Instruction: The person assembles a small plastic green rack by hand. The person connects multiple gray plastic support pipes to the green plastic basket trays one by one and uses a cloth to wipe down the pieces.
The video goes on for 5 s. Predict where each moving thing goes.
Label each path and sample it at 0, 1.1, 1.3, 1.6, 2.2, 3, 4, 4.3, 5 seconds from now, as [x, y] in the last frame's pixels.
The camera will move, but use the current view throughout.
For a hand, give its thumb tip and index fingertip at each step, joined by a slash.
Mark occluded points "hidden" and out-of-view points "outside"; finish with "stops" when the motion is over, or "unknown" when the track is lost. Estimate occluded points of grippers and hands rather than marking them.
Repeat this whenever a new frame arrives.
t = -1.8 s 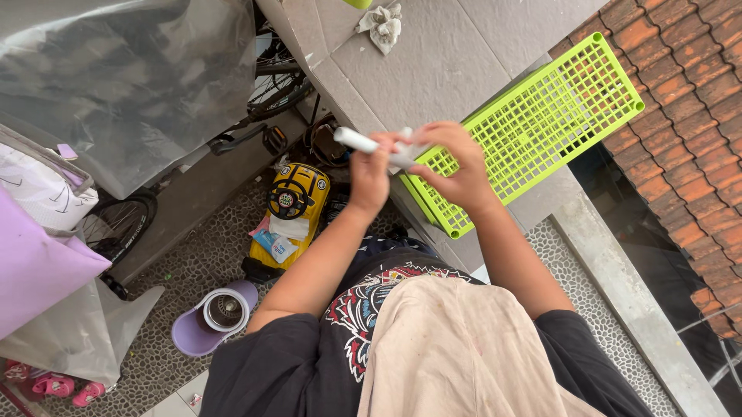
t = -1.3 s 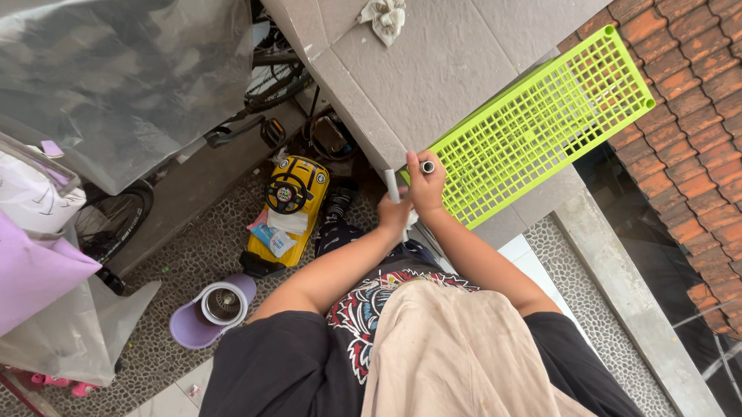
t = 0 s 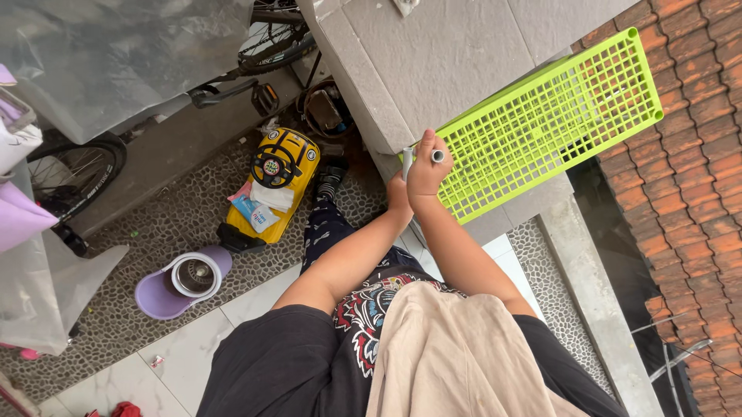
gray plastic pipe: [407, 166] [404, 169] [392, 168] [411, 172] [450, 117] outside outside outside outside
gray plastic pipe: [435, 156] [447, 156] [470, 172] [468, 216] [520, 228] outside hidden hidden outside
white wiping cloth: hidden hidden [401, 200] [410, 199] [471, 164] [420, 70] [397, 14] outside [442, 66]
left hand: [420, 173]/[416, 175] [418, 171]/[407, 176] [398, 171]/[387, 165] [423, 174]/[416, 127] [467, 146]/[474, 126] [411, 14]/outside outside [356, 3]/outside outside
right hand: [430, 132]/[420, 154] [446, 137]/[457, 123] [471, 142]/[477, 133] [454, 164]/[460, 142] [471, 163]/[476, 147] [366, 214]/[403, 93] [355, 203]/[379, 55] [369, 152]/[394, 18] [444, 93]/[463, 44]

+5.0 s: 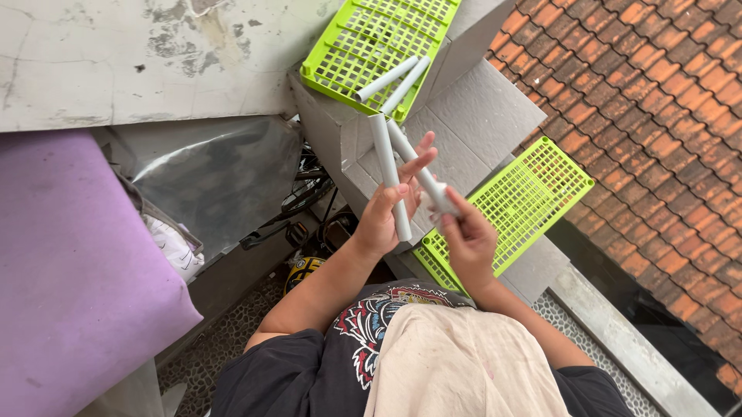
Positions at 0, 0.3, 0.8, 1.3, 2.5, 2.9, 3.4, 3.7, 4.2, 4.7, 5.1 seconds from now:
gray plastic pipe: [390, 177] [369, 175] [403, 166] [408, 157] [411, 188] [386, 170] [366, 182] [380, 215] [370, 190] [395, 203] [404, 228]
gray plastic pipe: [420, 169] [436, 167] [429, 176] [438, 161] [425, 218] [401, 201] [374, 219] [398, 197] [390, 216] [421, 197] [431, 206]
white wiping cloth: [439, 203] [460, 213] [465, 212] [438, 197] [459, 143] [417, 165] [400, 187] [399, 193] [400, 198] [433, 194] [442, 207]
left hand: [400, 188]/[428, 155] [394, 177]/[399, 181] [424, 176]/[433, 175] [420, 171]/[433, 174] [420, 205]/[434, 215] [390, 187]/[416, 204] [374, 200]/[384, 211] [385, 222]/[372, 210] [379, 209]/[393, 213] [412, 222]/[416, 214] [407, 234]/[397, 218]
right hand: [444, 217]/[448, 190] [476, 206]/[469, 189] [475, 210]/[471, 200] [402, 276]/[423, 209] [456, 221]/[449, 164] [453, 189]/[441, 167] [405, 182]/[384, 181] [424, 177]/[389, 203] [413, 178]/[398, 166] [448, 162]/[425, 168] [455, 187]/[433, 169]

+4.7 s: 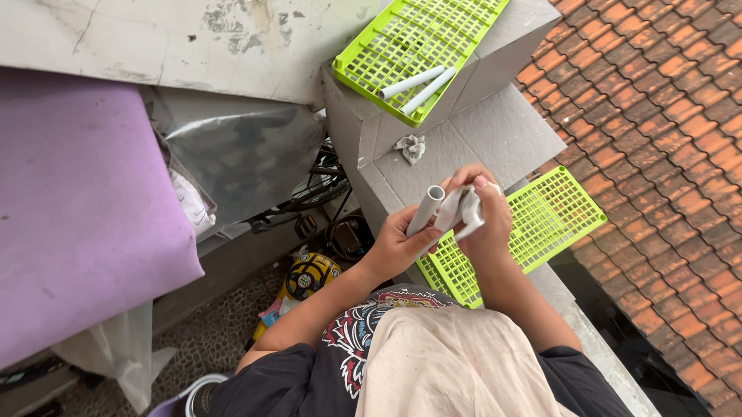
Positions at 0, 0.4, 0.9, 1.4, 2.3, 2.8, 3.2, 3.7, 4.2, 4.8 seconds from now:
gray plastic pipe: [423, 213] [429, 237] [428, 247] [417, 239] [391, 169] [382, 163] [370, 149] [382, 169] [382, 163] [399, 176]
gray plastic pipe: [450, 211] [458, 220] [452, 233] [452, 226] [420, 178] [409, 174] [401, 164] [407, 166] [407, 168] [413, 173]
white wiping cloth: [463, 210] [469, 223] [491, 235] [467, 225] [440, 216] [410, 227] [431, 223] [424, 211] [429, 230] [431, 229]
left hand: [437, 233]/[441, 227] [432, 243]/[424, 226] [421, 252]/[422, 234] [420, 247]/[417, 232] [410, 182]/[425, 176] [397, 170]/[417, 170] [388, 158]/[411, 155] [403, 172]/[421, 172] [403, 170]/[425, 176] [417, 180]/[427, 174]
right hand: [482, 183]/[459, 185] [485, 206]/[466, 187] [482, 226]/[486, 210] [468, 243]/[470, 220] [452, 220]/[459, 211] [415, 239]/[412, 233] [438, 223]/[439, 217] [420, 220]/[411, 221] [436, 222]/[418, 233] [443, 217]/[424, 219]

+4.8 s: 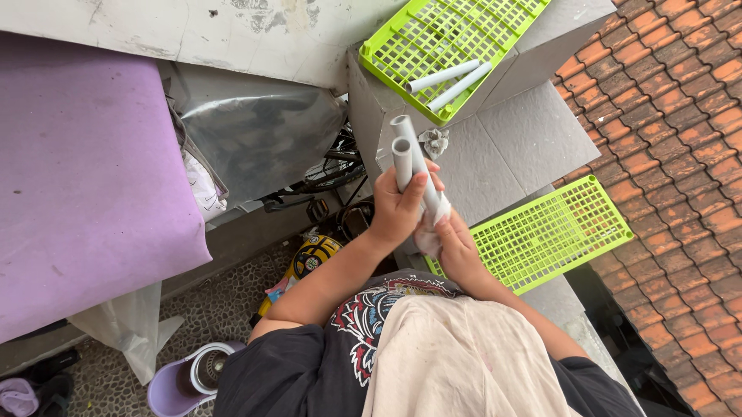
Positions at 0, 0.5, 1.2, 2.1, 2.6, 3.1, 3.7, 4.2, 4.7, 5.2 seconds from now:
gray plastic pipe: [403, 169] [414, 185] [411, 167] [404, 162] [393, 155] [376, 150] [374, 141] [397, 146] [427, 165] [443, 197]
gray plastic pipe: [419, 168] [432, 194] [424, 196] [412, 214] [412, 165] [435, 141] [438, 66] [429, 77] stops
white wiping cloth: [432, 226] [448, 250] [476, 185] [434, 144] [420, 207] [466, 171] [480, 49] [452, 82] [420, 152] [460, 144]
left hand: [422, 176]/[432, 170] [429, 197]/[444, 190] [422, 184]/[432, 178] [414, 184]/[429, 188] [407, 168]/[407, 162] [394, 163]/[388, 142] [379, 160]/[394, 145] [398, 166]/[416, 157] [405, 190]/[433, 190] [446, 224]/[446, 188]
right hand: [445, 216]/[426, 215] [455, 212]/[436, 235] [472, 185]/[488, 179] [411, 230]/[421, 161] [414, 213]/[410, 198] [455, 166]/[458, 155] [488, 70]/[470, 55] [471, 96]/[461, 78] [413, 247]/[412, 169] [433, 245]/[446, 167]

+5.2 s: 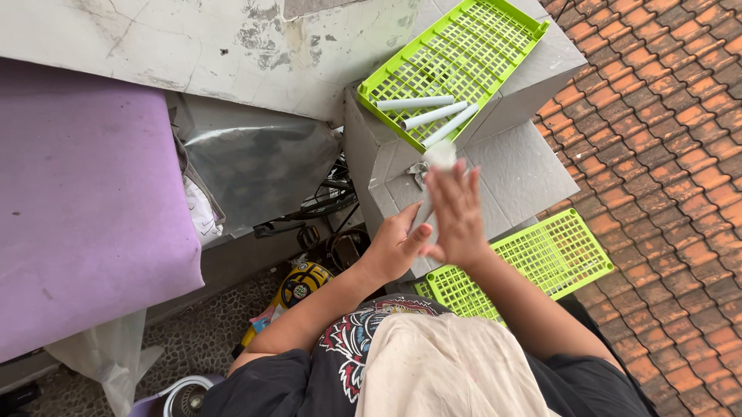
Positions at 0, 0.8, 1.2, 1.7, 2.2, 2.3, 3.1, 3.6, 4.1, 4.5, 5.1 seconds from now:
gray plastic pipe: [425, 205] [420, 212] [383, 202] [376, 188] [374, 186] [373, 183] [389, 212] [363, 190] [382, 197] [378, 200] [362, 194]
white wiping cloth: [439, 156] [411, 205] [430, 195] [424, 226] [393, 225] [393, 227] [412, 263] [410, 257] [412, 253] [426, 246] [406, 245]
left hand: [428, 228]/[429, 199] [400, 234]/[424, 244] [391, 225]/[408, 228] [390, 206]/[405, 206] [383, 202]/[417, 179] [378, 198]/[413, 171] [385, 214]/[430, 182] [357, 174]/[406, 169] [372, 180]/[388, 199] [371, 187]/[387, 204] [355, 182]/[375, 202]
right hand: [416, 250]/[428, 179] [441, 240]/[438, 196] [456, 207]/[453, 200] [434, 229]/[428, 211] [379, 293]/[398, 222] [379, 292]/[396, 225] [420, 247]/[401, 266] [413, 251]/[406, 239] [406, 251]/[410, 239] [417, 240]/[434, 234] [410, 258]/[402, 229]

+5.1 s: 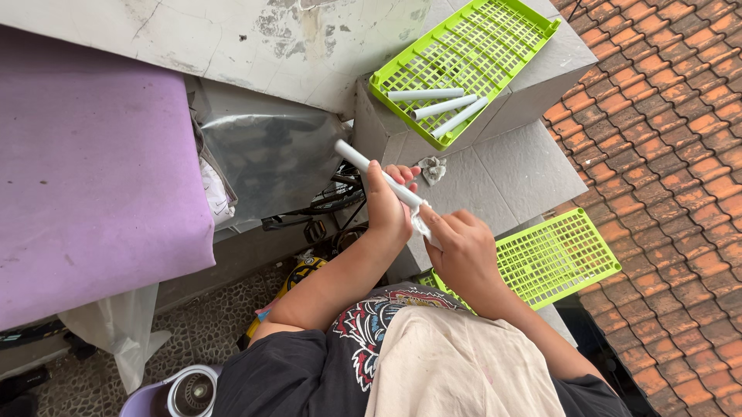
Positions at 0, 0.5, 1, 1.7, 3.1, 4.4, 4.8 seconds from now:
gray plastic pipe: [380, 175] [401, 165] [377, 158] [473, 227] [463, 210] [480, 223] [488, 236]
white wiping cloth: [423, 225] [437, 243] [435, 246] [499, 209] [465, 223] [479, 225] [519, 219]
left hand: [374, 163]/[393, 183] [404, 161]/[422, 195] [390, 153]/[406, 169] [458, 252]/[455, 255] [448, 205]/[455, 231] [443, 241]/[439, 264] [451, 256]/[436, 275]
right hand: [427, 238]/[420, 208] [435, 250]/[416, 240] [435, 246]/[430, 234] [539, 208]/[461, 183] [457, 224]/[445, 200] [517, 218]/[507, 179] [546, 209]/[516, 209]

